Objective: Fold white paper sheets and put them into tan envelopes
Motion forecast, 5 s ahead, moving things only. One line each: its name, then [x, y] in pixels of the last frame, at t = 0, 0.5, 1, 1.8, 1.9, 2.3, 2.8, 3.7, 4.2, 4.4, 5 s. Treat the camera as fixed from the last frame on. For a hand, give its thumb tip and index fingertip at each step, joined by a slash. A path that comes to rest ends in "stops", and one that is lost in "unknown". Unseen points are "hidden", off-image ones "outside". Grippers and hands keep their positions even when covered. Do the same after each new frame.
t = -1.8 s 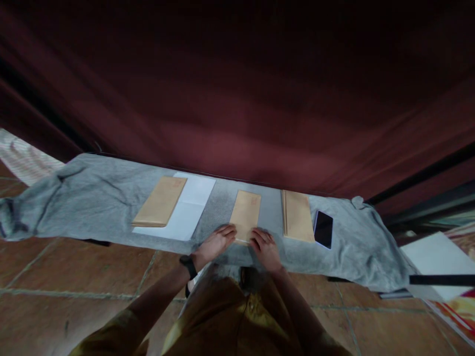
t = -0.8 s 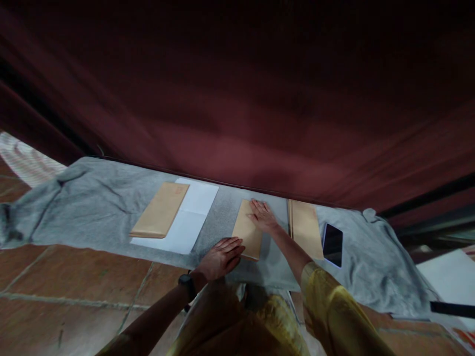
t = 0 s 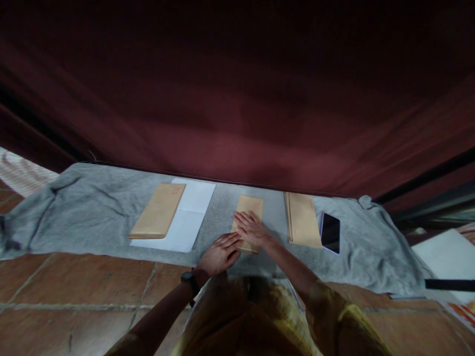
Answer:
left hand: [237, 254]/[244, 244] [237, 254]/[244, 243] [237, 253]/[244, 243] [237, 253]/[244, 241] [237, 252]/[244, 241] [238, 249]/[243, 246] [249, 233]/[252, 226] [259, 231]/[264, 219] [257, 241]/[264, 232] [257, 246]/[264, 236] [256, 259]/[261, 242]
right hand: [237, 229]/[232, 218] [251, 215]/[251, 203] [249, 228]/[248, 214] [243, 255]/[243, 237] [245, 254]/[243, 240] [253, 252]/[247, 250] [254, 254]/[249, 252] [255, 254]/[248, 249] [258, 255]/[251, 254] [260, 252]/[255, 253] [261, 249]/[255, 242]

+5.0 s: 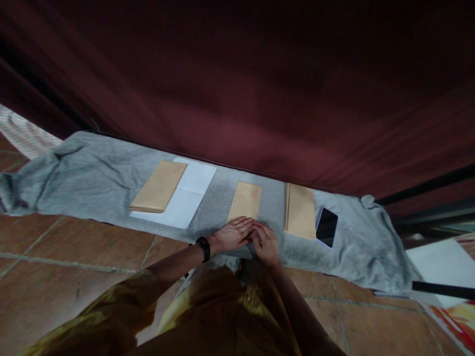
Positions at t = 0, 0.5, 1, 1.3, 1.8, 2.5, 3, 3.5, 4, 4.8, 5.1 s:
left hand: [249, 242]/[256, 228] [246, 238]/[253, 231] [241, 235]/[247, 232] [241, 235]/[247, 232] [241, 235]/[248, 231] [241, 235]/[248, 232] stops
right hand: [255, 234]/[250, 226] [251, 233]/[248, 221] [252, 224]/[248, 212] [253, 211]/[251, 200] [251, 216]/[251, 203] [250, 232]/[247, 219] [251, 225]/[246, 213] [246, 208]/[244, 197] [238, 213]/[233, 203] [243, 230]/[239, 219] [246, 237]/[244, 223]

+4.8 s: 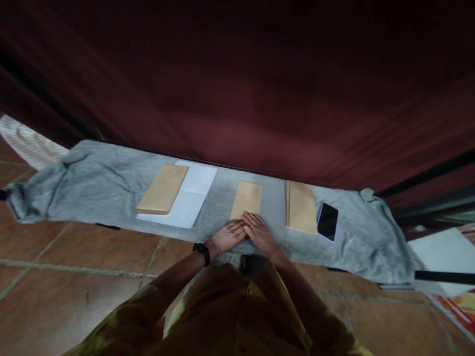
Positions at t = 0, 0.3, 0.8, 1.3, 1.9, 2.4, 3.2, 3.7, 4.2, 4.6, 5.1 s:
left hand: [242, 236]/[249, 233] [243, 236]/[250, 231] [243, 236]/[251, 231] [242, 233]/[249, 230] [240, 231]/[245, 227] [242, 229]/[246, 225] [244, 240]/[249, 229] [247, 243]/[252, 227] [254, 236]/[256, 221] [257, 223]/[260, 209] [261, 209]/[261, 195]
right hand: [246, 228]/[241, 218] [249, 234]/[246, 221] [252, 236]/[247, 227] [254, 234]/[249, 231] [255, 233]/[251, 232] [256, 232]/[252, 231] [258, 231]/[253, 225] [251, 245]/[248, 230] stops

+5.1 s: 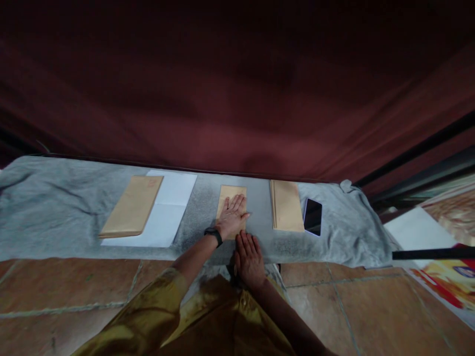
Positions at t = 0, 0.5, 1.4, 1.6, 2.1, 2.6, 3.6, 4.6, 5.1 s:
left hand: [247, 214]/[246, 199] [248, 206]/[248, 193] [242, 212]/[245, 201] [241, 217]/[244, 208] [235, 231]/[240, 219] [227, 235]/[230, 221] [227, 247]/[235, 235] [235, 259]/[237, 243] [235, 258]/[237, 241]
right hand: [237, 253]/[237, 236] [237, 253]/[237, 235] [237, 253]/[236, 236] [237, 253]/[235, 237] [237, 253]/[235, 237] [236, 253]/[237, 237] [237, 251]/[236, 237] [231, 226]/[227, 215] [232, 225]/[230, 213]

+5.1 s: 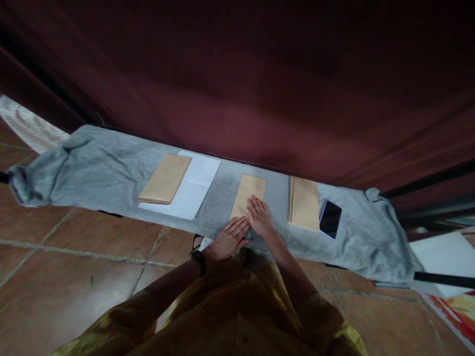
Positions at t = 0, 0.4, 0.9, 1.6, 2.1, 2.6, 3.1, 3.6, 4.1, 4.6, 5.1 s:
tan envelope: [248, 200] [248, 200] [249, 198] [265, 196] [258, 202] stops
left hand: [248, 241]/[252, 226] [243, 234]/[246, 221] [237, 220]/[235, 204] [249, 212]/[245, 203] [241, 220]/[243, 212] [243, 223]/[246, 219] [266, 213]/[269, 200] [270, 199]/[271, 186] [268, 206]/[272, 195] [264, 217]/[271, 206] [259, 230]/[266, 220]
right hand: [248, 211]/[247, 200] [248, 230]/[247, 216] [243, 229]/[248, 215] [260, 217]/[251, 215] [253, 224]/[245, 229] [259, 235]/[256, 224] [255, 237]/[257, 222] [255, 237]/[257, 221] [255, 237]/[257, 222] [263, 236]/[259, 225] [263, 236]/[258, 224]

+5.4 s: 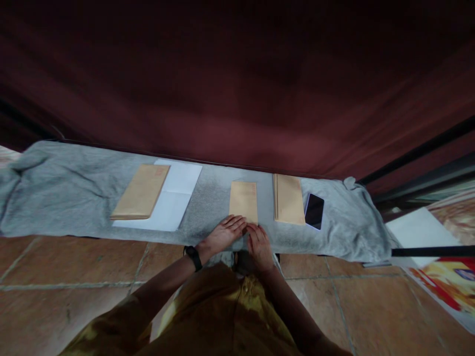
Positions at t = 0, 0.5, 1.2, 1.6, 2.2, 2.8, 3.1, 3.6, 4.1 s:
left hand: [239, 233]/[248, 226] [237, 232]/[249, 227] [241, 234]/[248, 231] [242, 236]/[248, 233] [240, 238]/[248, 232] [244, 229]/[248, 224] [250, 219]/[254, 208] [254, 202]/[256, 189] [255, 200]/[256, 189]

